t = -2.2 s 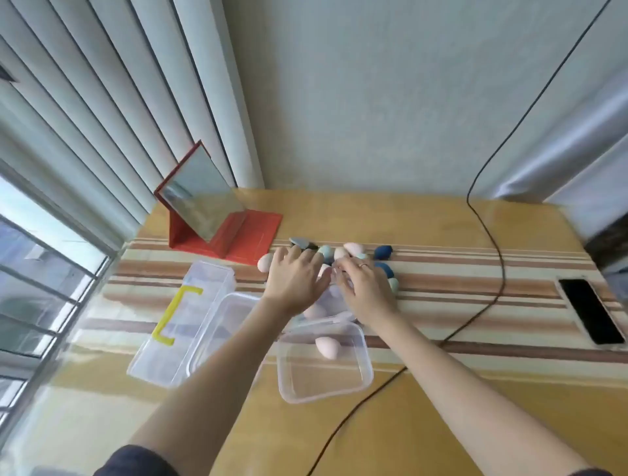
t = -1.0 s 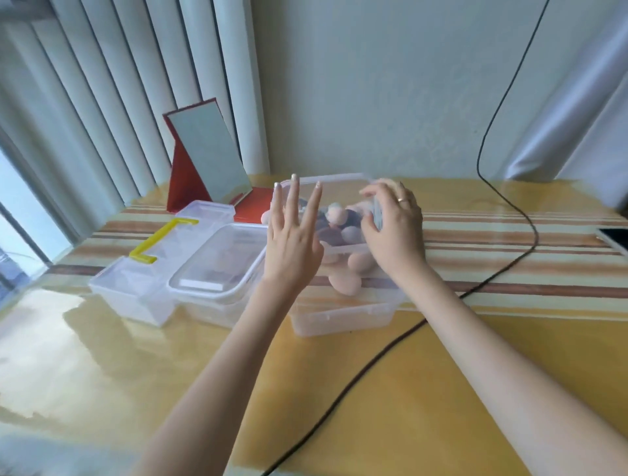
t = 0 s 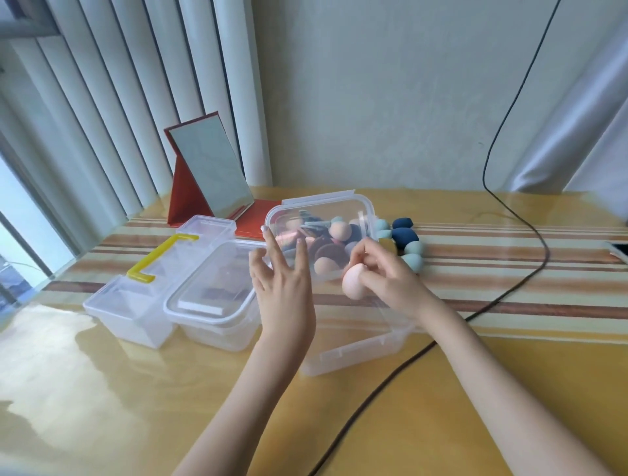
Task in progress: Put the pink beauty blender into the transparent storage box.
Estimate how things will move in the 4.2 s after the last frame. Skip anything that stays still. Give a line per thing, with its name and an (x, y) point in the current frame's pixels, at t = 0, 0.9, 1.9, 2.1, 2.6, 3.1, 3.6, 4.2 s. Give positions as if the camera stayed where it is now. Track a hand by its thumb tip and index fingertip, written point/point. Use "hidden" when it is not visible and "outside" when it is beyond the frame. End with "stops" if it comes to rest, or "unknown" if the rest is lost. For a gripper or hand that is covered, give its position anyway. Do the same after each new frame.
pink beauty blender: (355, 282) (334, 259) (339, 257) (333, 260) (289, 259) (280, 256) (291, 257) (313, 279)
pink beauty blender: hidden hidden (353, 248) (347, 249) (295, 239) (284, 232) (300, 235) (324, 258)
pink beauty blender: (368, 277) (366, 284) (382, 235) (379, 238) (333, 279) (313, 310) (306, 314) hidden
left hand: (276, 291)/(293, 237) (351, 261)/(341, 259) (377, 254)/(354, 237) (366, 249)/(359, 244) (303, 235)/(305, 234) (290, 237)/(284, 228) (305, 239)/(301, 229) (329, 266)/(318, 244)
right hand: (357, 273)/(353, 269) (370, 289)/(356, 265) (364, 238)/(343, 233) (351, 248)/(336, 232) (333, 290)/(320, 260) (315, 303)/(310, 295) (308, 296)/(309, 298) (315, 295)/(314, 296)

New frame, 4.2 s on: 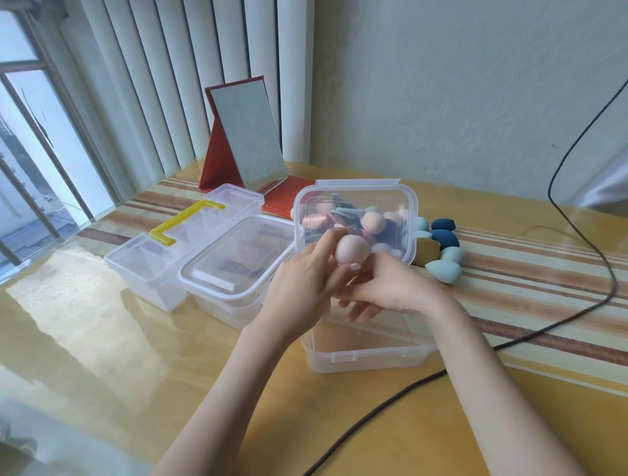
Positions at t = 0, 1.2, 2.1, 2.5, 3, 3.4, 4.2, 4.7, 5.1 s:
pink beauty blender: (336, 273) (342, 326) (321, 331) stops
pink beauty blender: (351, 250) (342, 274) (340, 297) (342, 300) (353, 341) (330, 350) (322, 356) (326, 353) (330, 350)
left hand: (355, 261)/(347, 234) (345, 278)/(345, 256) (347, 308)/(333, 289) (334, 313)/(338, 286) (320, 300)/(341, 285) (327, 301)/(338, 286) (320, 301)/(343, 294) stops
right hand: (335, 289)/(333, 289) (350, 330)/(338, 303) (344, 330)/(334, 322) (343, 306)/(329, 292) (356, 337)/(347, 317) (335, 347)/(329, 323) (333, 342)/(334, 336) (323, 347)/(329, 342) (323, 348)/(323, 343)

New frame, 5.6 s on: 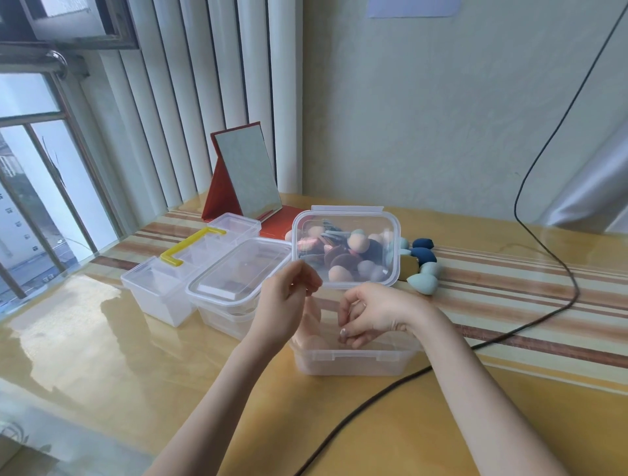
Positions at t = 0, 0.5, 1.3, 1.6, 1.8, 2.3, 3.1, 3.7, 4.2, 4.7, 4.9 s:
pink beauty blender: (358, 242) (358, 242) (404, 184) (337, 205) (303, 216) (324, 229) (337, 242) (331, 239) (341, 224) (333, 267) (336, 275)
pink beauty blender: (339, 276) (339, 276) (339, 276) (339, 276) (339, 276) (340, 275) hidden hidden (396, 226) (375, 308) (367, 336)
pink beauty blender: hidden hidden (370, 227) (370, 227) (370, 227) (370, 227) (370, 227) (373, 222) (369, 212) (322, 247) (328, 262)
left hand: (294, 293)/(315, 287) (305, 263)/(321, 264) (318, 251)/(330, 240) (326, 193)/(339, 196) (293, 198)/(306, 214) (317, 212)/(328, 231) (335, 223)/(339, 242) (347, 229)/(339, 242) (347, 194)/(356, 214) (340, 235)/(343, 241) (353, 250)/(348, 260)
right hand: (339, 335)/(339, 326) (441, 220)/(445, 213) (405, 193)/(416, 178) (368, 194)/(368, 191) (380, 223)/(373, 214) (351, 272)/(342, 260) (399, 225)/(377, 219) (371, 236)/(376, 229) (361, 237)/(371, 216) (361, 319)/(355, 320) (355, 349)/(353, 348)

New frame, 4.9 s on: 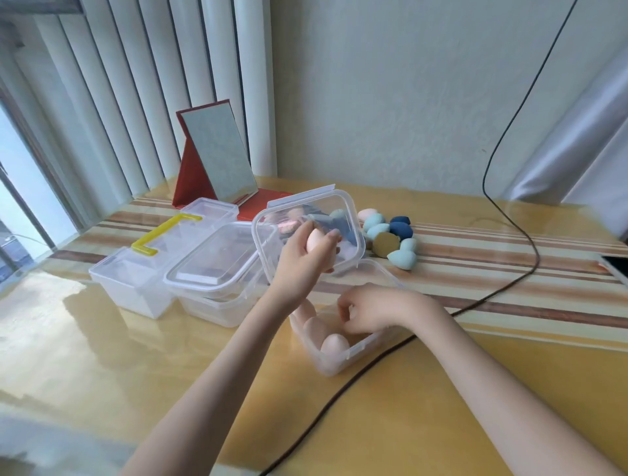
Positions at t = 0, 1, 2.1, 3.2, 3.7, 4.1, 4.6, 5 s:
pink beauty blender: (322, 254) (313, 246) (314, 275) (324, 291) (329, 291) (330, 293) (350, 319) (347, 344)
pink beauty blender: (353, 312) (334, 306) (323, 306) stops
pink beauty blender: (316, 240) (329, 243) (331, 271) (334, 321) (337, 327) (337, 327) (338, 321) (339, 317)
left hand: (337, 229)/(331, 239) (330, 230)/(334, 239) (330, 264)/(332, 273) (350, 272)/(335, 283) (363, 305)/(335, 289) (363, 304)/(336, 288) (345, 327)/(345, 294) (337, 315)/(346, 304)
right hand: (342, 326)/(340, 326) (331, 319)/(332, 291) (330, 291)/(332, 263) (337, 328)/(335, 299) (350, 307)/(342, 293) (353, 292)/(336, 303) (356, 312)/(345, 308) (349, 339)/(351, 332)

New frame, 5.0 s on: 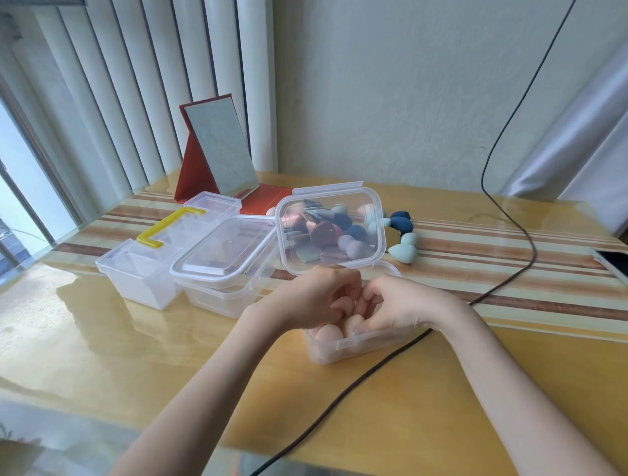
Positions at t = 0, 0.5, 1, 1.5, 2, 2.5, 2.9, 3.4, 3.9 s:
pink beauty blender: (356, 328) (343, 334) (351, 332) (339, 336) stops
pink beauty blender: (342, 307) (343, 309) (343, 310) (334, 310) (330, 317) (339, 311) (331, 313) (323, 316) (325, 314)
left hand: (341, 306)/(350, 295) (338, 302)/(344, 294) (333, 308)/(354, 297) (336, 302)/(349, 303) (315, 275)/(331, 276) (314, 279)/(331, 281) (321, 284)/(335, 286) (317, 285)/(332, 282) (315, 286)/(331, 283)
right hand: (353, 329)/(354, 322) (340, 335)/(344, 326) (359, 329)/(362, 310) (351, 329)/(344, 306) (333, 316)/(336, 309) (350, 308)/(347, 298) (333, 310)/(336, 303) (321, 320)/(324, 306) (339, 317)/(336, 302)

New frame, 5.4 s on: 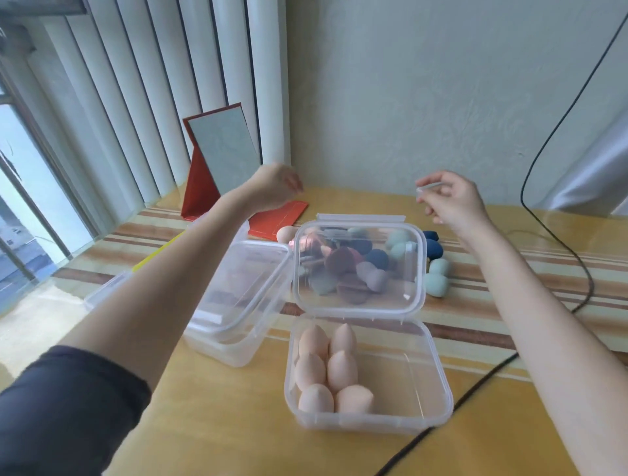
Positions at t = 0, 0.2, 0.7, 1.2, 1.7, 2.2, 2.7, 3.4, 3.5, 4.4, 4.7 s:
pink beauty blender: (390, 229) (390, 229) (383, 217) (394, 146) (376, 332) (373, 350) (371, 367) (371, 367) (371, 367) hidden hidden
pink beauty blender: (310, 241) (310, 241) (311, 207) (314, 147) (362, 271) (374, 305) (387, 325) (395, 358) (391, 370) (371, 377) hidden
pink beauty blender: (286, 235) (286, 235) (293, 235) (305, 172) (340, 304) (357, 313) (358, 325) (359, 339) (354, 337) (356, 353) (363, 345)
left hand: (283, 192)/(302, 193) (301, 220)/(311, 207) (307, 226)/(310, 220) (315, 153)/(317, 160) (369, 264)/(369, 253) (378, 304)/(378, 284) (394, 336)/(391, 305) (372, 333)/(375, 290) (367, 329)/(370, 291) (390, 344)/(379, 315) (396, 375)/(375, 310)
right hand: (422, 194)/(418, 185) (387, 206)/(381, 202) (375, 224)/(376, 214) (394, 127)/(390, 132) (373, 312)/(369, 304) (368, 336)/(372, 332) (374, 337)/(377, 310) (395, 371)/(380, 346) (392, 384)/(381, 356) (388, 323)/(389, 325) (346, 342)/(353, 325)

